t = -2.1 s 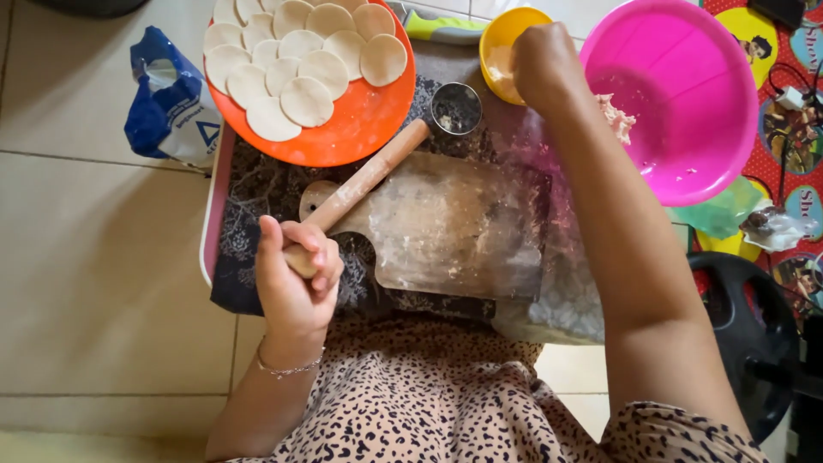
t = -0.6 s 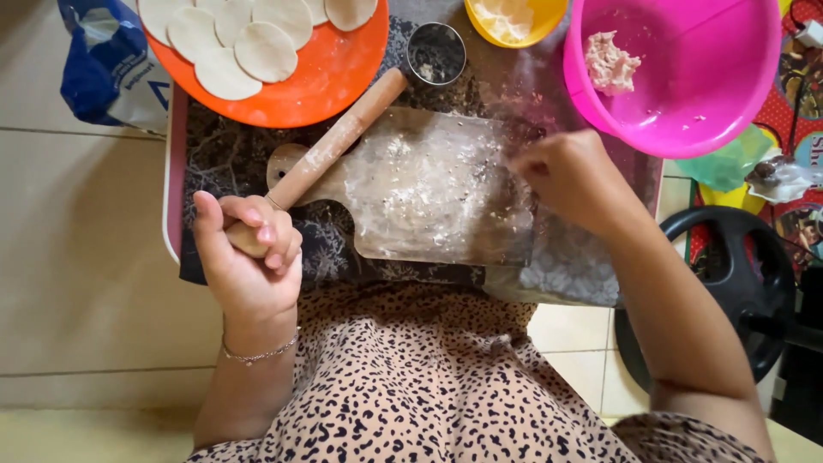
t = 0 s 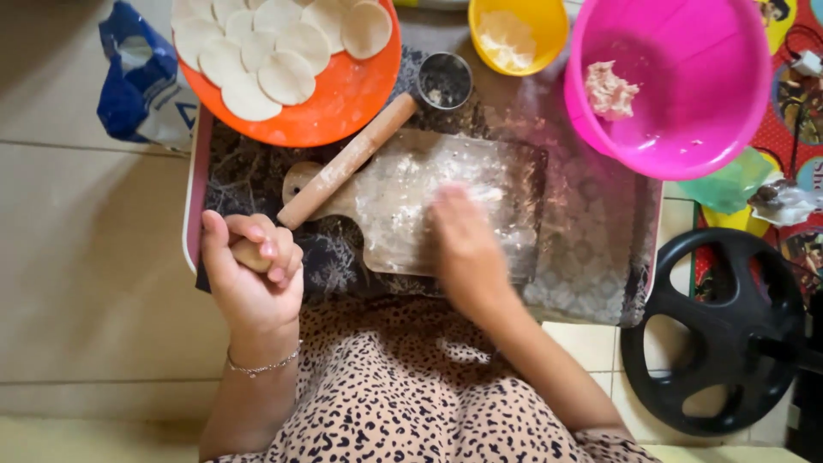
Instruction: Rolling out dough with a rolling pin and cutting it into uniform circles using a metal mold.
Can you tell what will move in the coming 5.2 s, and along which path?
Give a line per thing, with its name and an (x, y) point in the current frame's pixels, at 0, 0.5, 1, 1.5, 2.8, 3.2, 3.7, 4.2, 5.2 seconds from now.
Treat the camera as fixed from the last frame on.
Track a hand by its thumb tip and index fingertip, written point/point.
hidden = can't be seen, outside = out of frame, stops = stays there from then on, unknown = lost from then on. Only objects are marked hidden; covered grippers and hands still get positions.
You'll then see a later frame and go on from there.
small dough ball: (251, 255) (240, 259) (235, 262) (250, 261) (257, 260) (260, 257) (248, 259) (320, 223) (473, 184)
left hand: (199, 220)/(252, 241) (188, 216)/(242, 239) (186, 214)/(242, 248) (202, 209)/(253, 248) (217, 210)/(254, 251) (219, 206)/(257, 249) (208, 207)/(245, 249) (306, 180)/(330, 195) (455, 135)/(459, 138)
right hand: (440, 222)/(432, 195) (381, 241)/(413, 179) (421, 284)/(457, 216) (399, 227)/(439, 161) (431, 223)/(465, 157) (388, 257)/(427, 184) (371, 320)/(368, 239) (495, 254)/(489, 243) (485, 148)/(482, 144)

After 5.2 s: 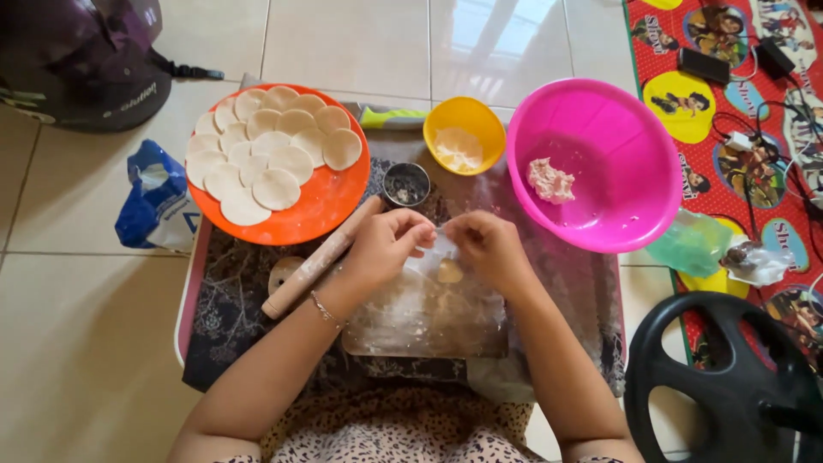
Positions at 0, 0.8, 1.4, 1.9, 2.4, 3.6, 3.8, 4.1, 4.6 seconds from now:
small dough ball: (449, 271) (449, 271) hidden hidden hidden (477, 216) stops
left hand: (427, 227)/(431, 229) (430, 228)/(426, 228) (548, 141)/(551, 147) (551, 146)/(554, 153) (557, 143)/(554, 149) (433, 215)/(439, 209) (433, 211)/(433, 206) (435, 211)/(435, 205) (439, 213)/(430, 214)
right hand: (454, 235)/(451, 233) (450, 221)/(454, 233) (565, 165)/(571, 173) (569, 159)/(567, 168) (581, 167)/(580, 171) (480, 191)/(459, 193) (472, 201)/(467, 200) (451, 219)/(463, 208) (453, 213)/(466, 207)

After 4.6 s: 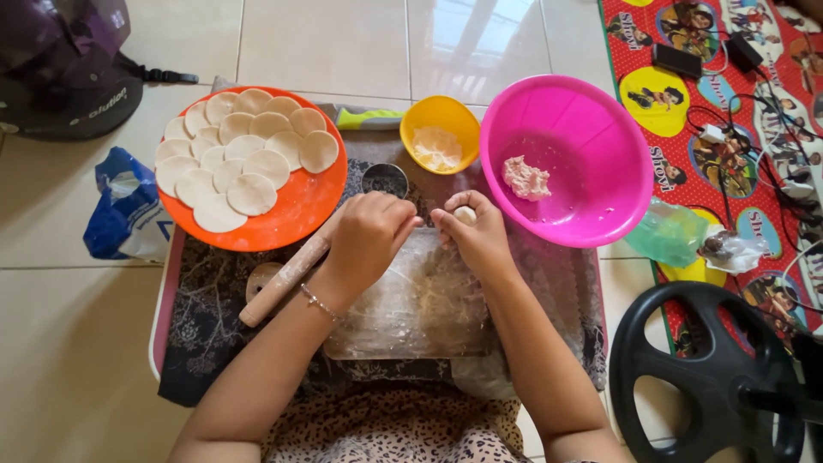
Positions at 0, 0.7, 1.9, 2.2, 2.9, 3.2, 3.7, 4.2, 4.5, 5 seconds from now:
small dough ball: (464, 216) (461, 222) (457, 217) (457, 219) (458, 222) (459, 224) (459, 224) (460, 224) (454, 221) (445, 218)
left hand: (419, 213)/(411, 214) (424, 221)/(427, 211) (405, 199)/(400, 199) (400, 197)/(394, 177) (404, 209)/(395, 180) (398, 206)/(395, 185) (394, 208)/(396, 186) stops
right hand: (435, 214)/(448, 207) (453, 212)/(438, 176) (435, 217)/(441, 207) (447, 208)/(447, 209) (478, 178)/(456, 223) (454, 195)/(437, 208) (483, 180)/(469, 232) (456, 195)/(448, 203) (485, 179)/(468, 224) (453, 194)/(436, 200)

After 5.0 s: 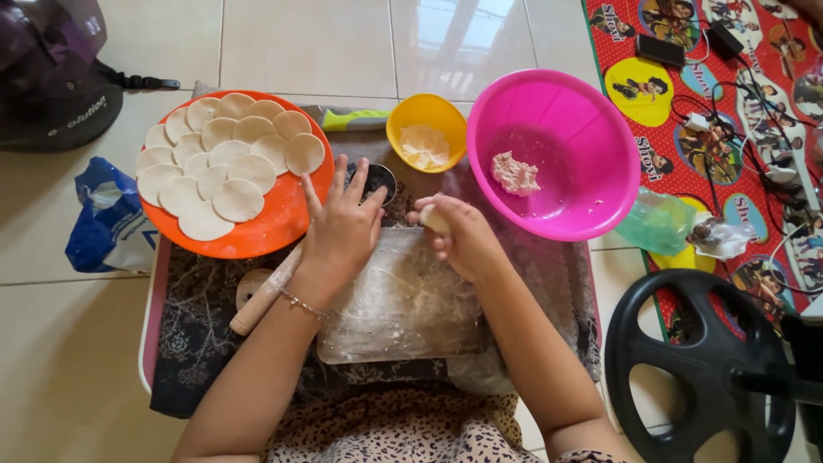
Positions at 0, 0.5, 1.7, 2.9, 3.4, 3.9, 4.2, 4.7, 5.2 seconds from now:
small dough ball: (435, 220) hidden (438, 225) (457, 227) (453, 226) (448, 226) (445, 227) (438, 229) (454, 225)
left hand: (380, 212)/(384, 190) (339, 183)/(358, 181) (358, 197)/(380, 200) (359, 200)/(381, 202) (365, 205)/(384, 205) stops
right hand: (442, 195)/(425, 202) (480, 180)/(460, 226) (447, 197)/(427, 207) (452, 203)/(440, 208) (482, 179)/(474, 229) (460, 188)/(431, 205) (454, 199)/(449, 210) (442, 205)/(433, 212) (464, 184)/(450, 216)

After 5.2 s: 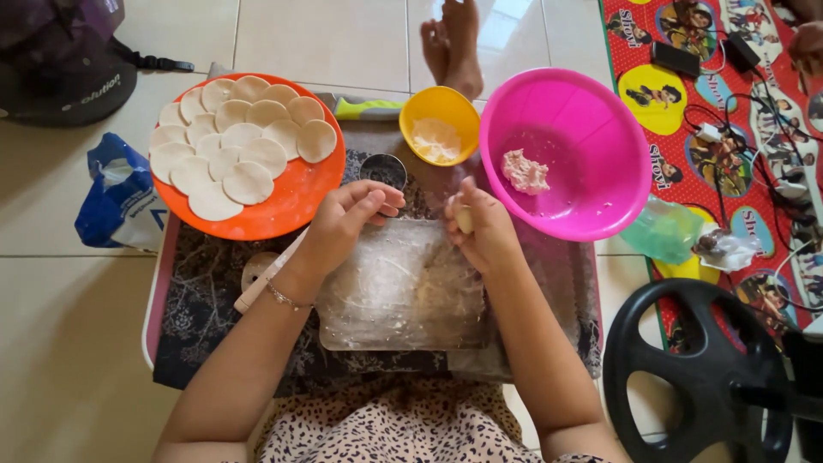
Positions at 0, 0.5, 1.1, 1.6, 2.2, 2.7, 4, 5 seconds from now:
small dough ball: (464, 219) (448, 214) (430, 221) (412, 227) (364, 236) (387, 218) (340, 248) hidden
left hand: (379, 193)/(397, 195) (380, 193)/(398, 196) (380, 194)/(399, 196) (423, 242)/(425, 201) (361, 178)/(371, 218) (369, 195)/(384, 196) (320, 196)/(346, 233) (310, 197)/(326, 241)
right hand: (476, 178)/(461, 209) (461, 193)/(444, 198) (498, 176)/(479, 229) (478, 186)/(420, 189) (457, 214)/(452, 206) (463, 214)/(460, 203) (467, 208)/(460, 201) (471, 206)/(463, 199)

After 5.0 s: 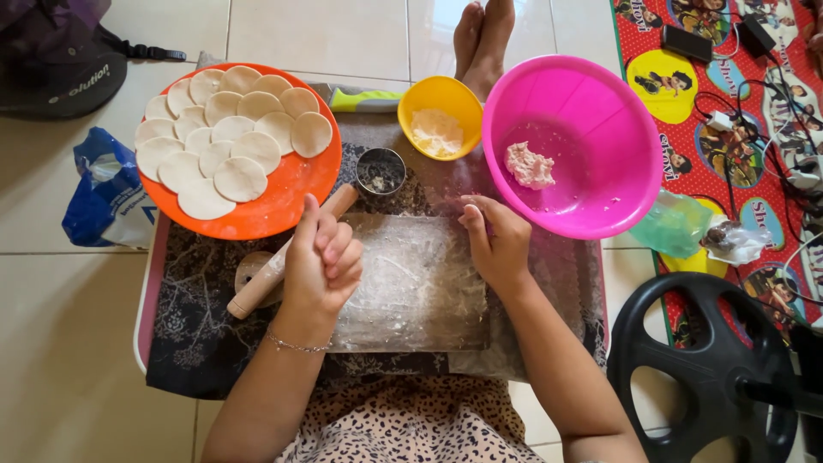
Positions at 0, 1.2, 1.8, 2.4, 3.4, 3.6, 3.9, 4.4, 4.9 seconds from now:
small dough ball: hidden (360, 234) hidden hidden hidden (350, 224) (328, 246) (351, 223) hidden
left hand: (302, 198)/(319, 244) (337, 211)/(362, 205) (310, 196)/(318, 239) (295, 196)/(313, 243) (297, 197)/(310, 243) (329, 201)/(345, 203) (299, 192)/(324, 227) (326, 202)/(341, 199) (293, 198)/(315, 244)

